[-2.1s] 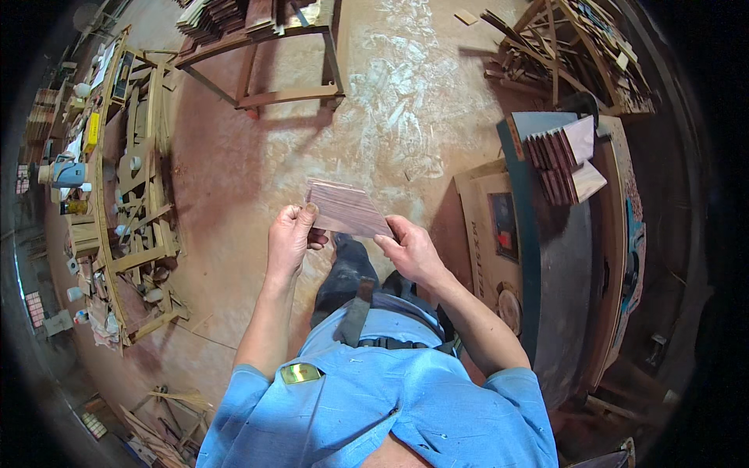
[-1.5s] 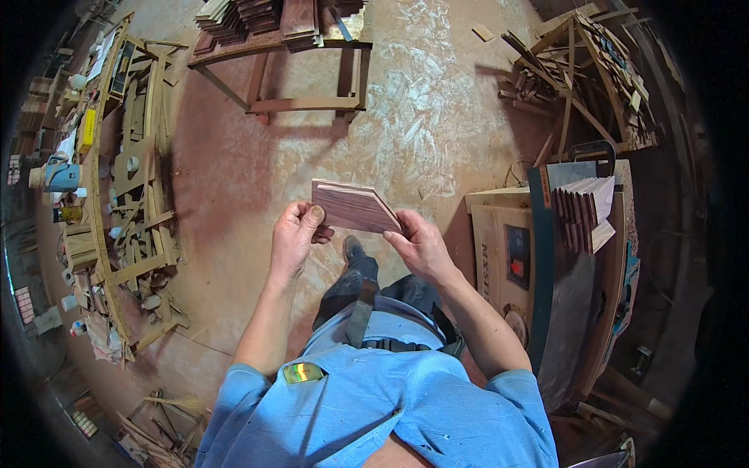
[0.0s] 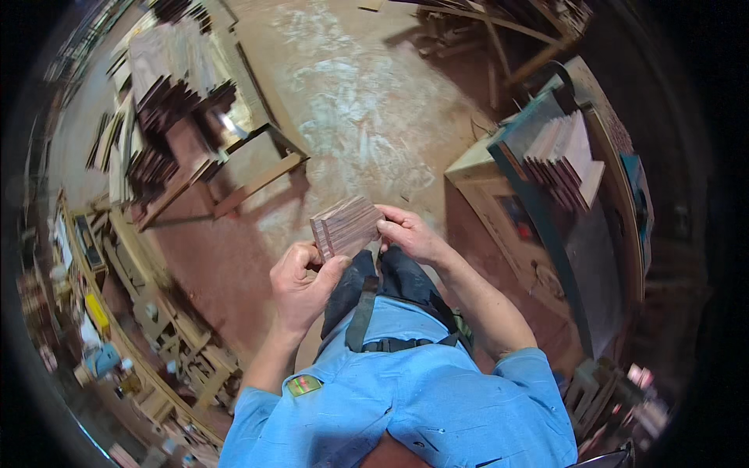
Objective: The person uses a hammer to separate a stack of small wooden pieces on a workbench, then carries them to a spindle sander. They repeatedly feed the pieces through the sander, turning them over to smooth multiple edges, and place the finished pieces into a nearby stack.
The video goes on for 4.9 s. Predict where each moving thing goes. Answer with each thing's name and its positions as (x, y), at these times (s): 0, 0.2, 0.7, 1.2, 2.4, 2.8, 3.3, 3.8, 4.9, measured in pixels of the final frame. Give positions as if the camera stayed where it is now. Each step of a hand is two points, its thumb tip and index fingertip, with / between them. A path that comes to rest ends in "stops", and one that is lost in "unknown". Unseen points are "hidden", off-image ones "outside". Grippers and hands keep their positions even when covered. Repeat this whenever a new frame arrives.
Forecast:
dark reddish angled wooden piece: (345, 227) (412, 232) (553, 269) (591, 273) (611, 245) (612, 244) (611, 242) (610, 239) (608, 234)
left hand: (346, 260)/(324, 267) (409, 265)/(390, 263) (549, 276)/(543, 270) (587, 265)/(581, 266) (609, 240)/(605, 244) (609, 239)/(605, 241) (609, 238)/(605, 240) (607, 233)/(603, 237) (605, 226)/(601, 230)
right hand: (379, 224)/(364, 214) (437, 237)/(426, 219) (546, 292)/(559, 276) (584, 298)/(594, 293) (608, 266)/(613, 263) (608, 265)/(613, 265) (607, 264)/(612, 263) (606, 262)/(611, 261) (604, 256)/(609, 254)

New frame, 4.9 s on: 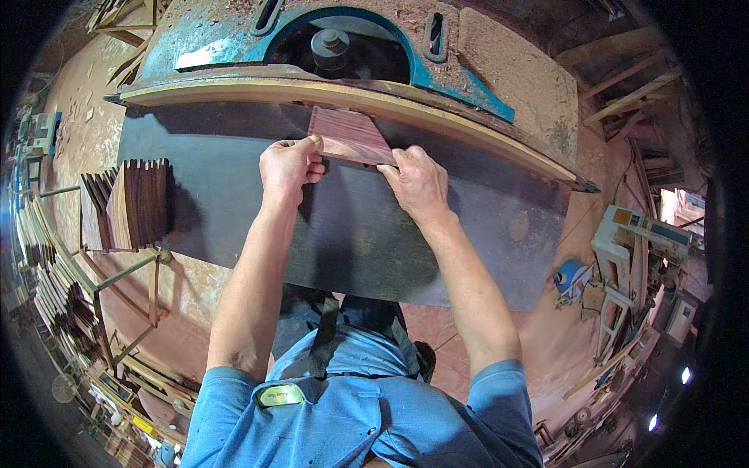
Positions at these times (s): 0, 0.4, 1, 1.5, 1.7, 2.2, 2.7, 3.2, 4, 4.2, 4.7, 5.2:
dark reddish angled wooden piece: (348, 135) (341, 133) (325, 131) (324, 131) (324, 131) (324, 131) (322, 129) (310, 129) (228, 244) (200, 266) (178, 334) (154, 357)
left hand: (316, 137)/(316, 148) (310, 134)/(308, 144) (294, 133)/(295, 142) (291, 132)/(292, 143) (292, 132)/(292, 142) (292, 134)/(293, 144) (289, 132)/(289, 142) (277, 133)/(278, 143) (201, 259)/(198, 254) (180, 279)/(178, 272) (171, 343)/(158, 317) (159, 365)/(141, 345)
right hand: (381, 171)/(395, 157) (376, 169)/(389, 156) (362, 166)/(374, 151) (358, 167)/(372, 154) (358, 166)/(372, 155) (359, 166)/(373, 151) (355, 164)/(370, 152) (343, 164)/(359, 155) (269, 269)/(270, 245) (233, 292)/(227, 264) (203, 335)/(191, 333) (173, 353)/(154, 355)

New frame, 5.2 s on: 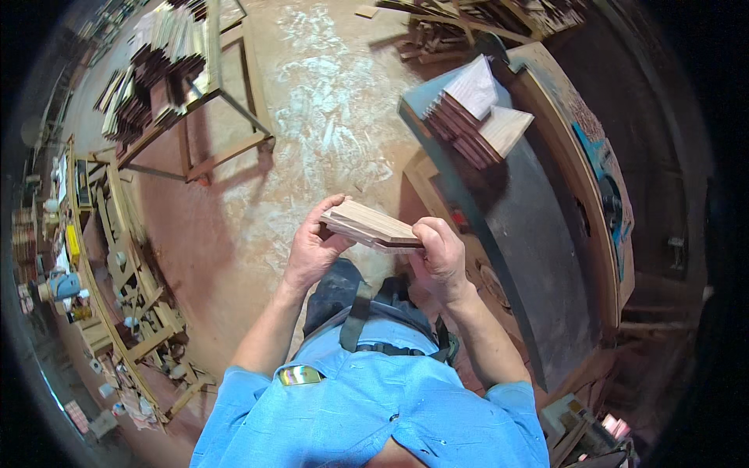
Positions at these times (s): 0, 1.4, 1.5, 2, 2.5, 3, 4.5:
dark reddish angled wooden piece: (369, 226) (193, 147) (185, 140) (157, 98) (158, 109) hidden hidden
light brown angled wooden piece: (507, 129) (507, 129) (507, 129) (507, 129) (507, 129) (507, 129) (527, 240)
left hand: (356, 238)/(343, 197) (198, 164)/(173, 135) (189, 157)/(166, 128) (165, 112)/(152, 112) (170, 102)/(160, 102) (212, 126)/(210, 112) (505, 241)/(508, 230)
right hand: (412, 246)/(415, 230) (204, 138)/(197, 134) (195, 132)/(192, 126) (266, 123)/(277, 116) (307, 146)/(326, 143) (455, 169)/(474, 175) (520, 275)/(550, 271)

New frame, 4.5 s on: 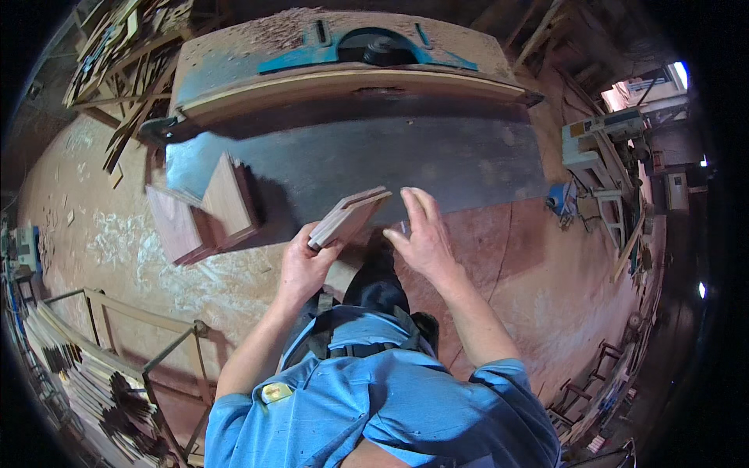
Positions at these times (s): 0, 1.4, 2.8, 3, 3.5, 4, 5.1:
light brown angled wooden piece: (348, 218) (419, 113) (391, 114) (390, 113) (386, 113) (384, 114) (368, 115)
left hand: (338, 243)/(331, 226) (403, 121)/(403, 128) (373, 121)/(375, 128) (372, 121)/(372, 128) (368, 122)/(368, 129) (364, 123)/(366, 128) (348, 124)/(348, 131)
right hand: (386, 232)/(401, 192) (447, 131)/(451, 122) (422, 132)/(429, 123) (422, 131)/(427, 123) (419, 130)/(425, 123) (415, 132)/(421, 123) (401, 132)/(409, 124)

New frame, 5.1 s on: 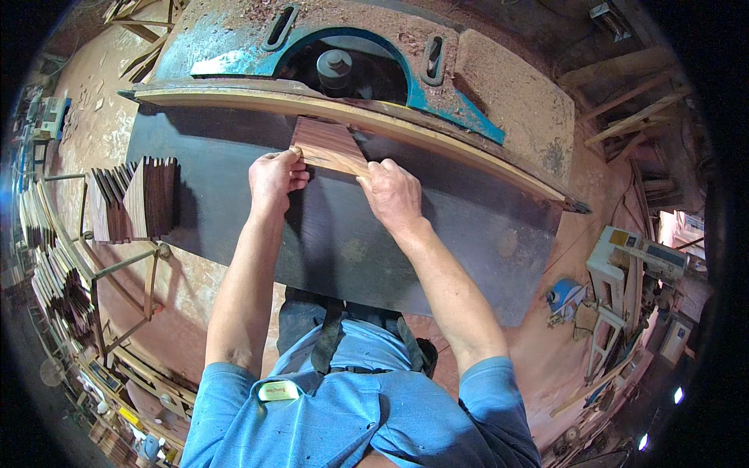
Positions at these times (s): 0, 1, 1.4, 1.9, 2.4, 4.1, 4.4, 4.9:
light brown angled wooden piece: (328, 145) (281, 161) (320, 202) (378, 187) (382, 181) (366, 148) (360, 145) (342, 141)
left hand: (297, 149)/(297, 156) (249, 171)/(250, 175) (280, 206)/(283, 196) (341, 190)/(347, 180) (352, 194)/(338, 206) (332, 156)/(334, 165) (325, 154)/(328, 162) (308, 150)/(311, 157)
right hand: (361, 181)/(375, 175) (322, 192)/(331, 182) (353, 228)/(358, 208) (418, 203)/(416, 185) (391, 198)/(386, 221) (376, 159)/(369, 180) (369, 158)/(361, 178) (353, 153)/(346, 174)

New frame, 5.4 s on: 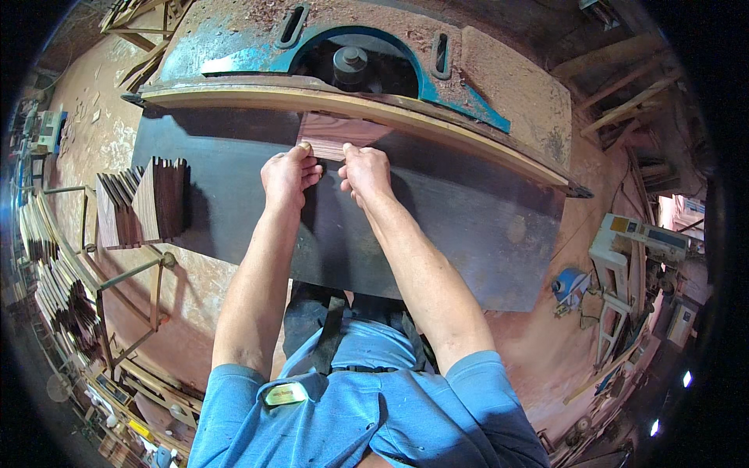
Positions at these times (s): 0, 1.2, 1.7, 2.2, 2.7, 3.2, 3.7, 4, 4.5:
light brown angled wooden piece: (337, 135) (299, 129) (229, 149) (356, 194) (389, 183) (415, 153) (400, 148) (394, 146) (387, 143)
left hand: (305, 145)/(308, 152) (267, 140)/(272, 145) (206, 170)/(201, 172) (319, 216)/(322, 222) (376, 192)/(373, 204) (404, 157)/(404, 169) (385, 152)/(387, 164) (379, 150)/(381, 162) (369, 147)/(371, 157)
right hand: (348, 146)/(344, 166) (307, 139)/(304, 158) (255, 168)/(258, 188) (375, 195)/(379, 197) (410, 214)/(427, 218) (435, 180)/(449, 191) (419, 177)/(435, 184) (413, 175)/(430, 183) (406, 173)/(421, 179)

